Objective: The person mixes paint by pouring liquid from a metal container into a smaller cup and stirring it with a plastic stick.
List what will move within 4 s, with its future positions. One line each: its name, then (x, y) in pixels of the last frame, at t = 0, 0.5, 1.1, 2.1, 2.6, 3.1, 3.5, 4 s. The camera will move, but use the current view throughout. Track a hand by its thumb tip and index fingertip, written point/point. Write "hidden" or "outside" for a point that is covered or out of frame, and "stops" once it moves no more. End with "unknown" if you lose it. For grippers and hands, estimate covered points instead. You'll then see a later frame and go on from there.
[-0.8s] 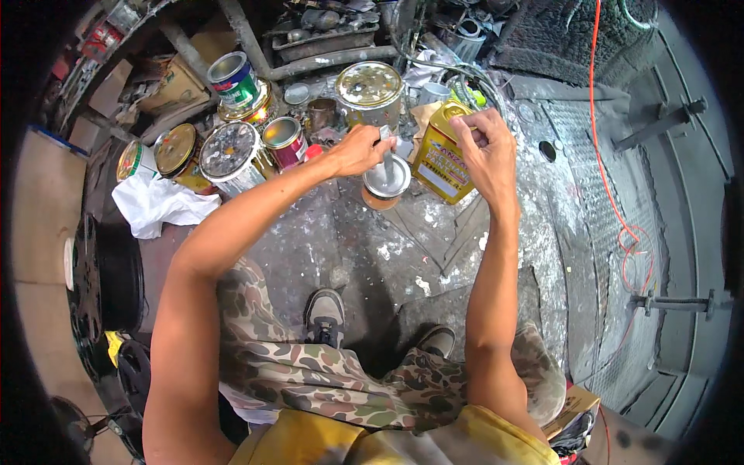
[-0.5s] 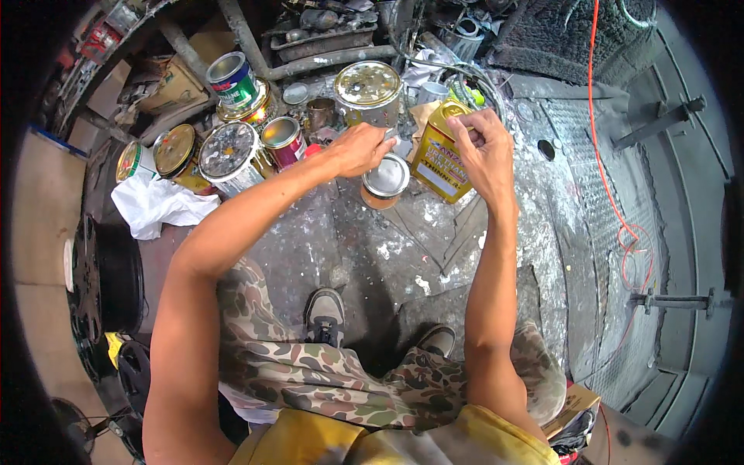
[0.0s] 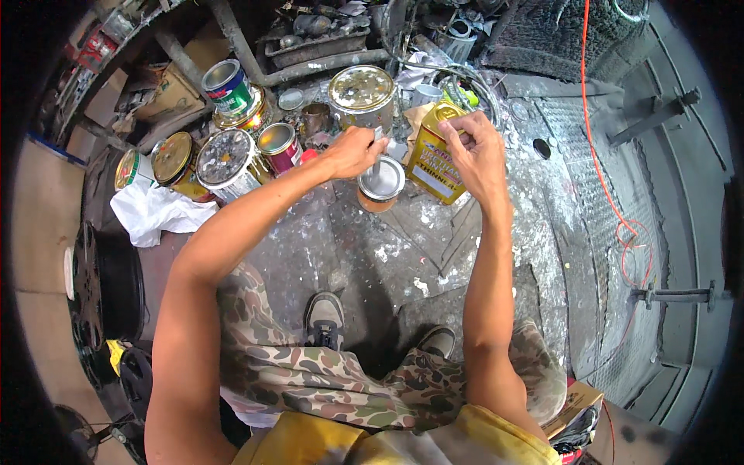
right hand: (444, 128)/(448, 130) (440, 128)/(445, 130) (444, 129)/(449, 131) (444, 131)/(450, 134) (443, 134)/(448, 135) (448, 130)/(451, 131) (448, 124)/(452, 126) (469, 122)/(472, 125)

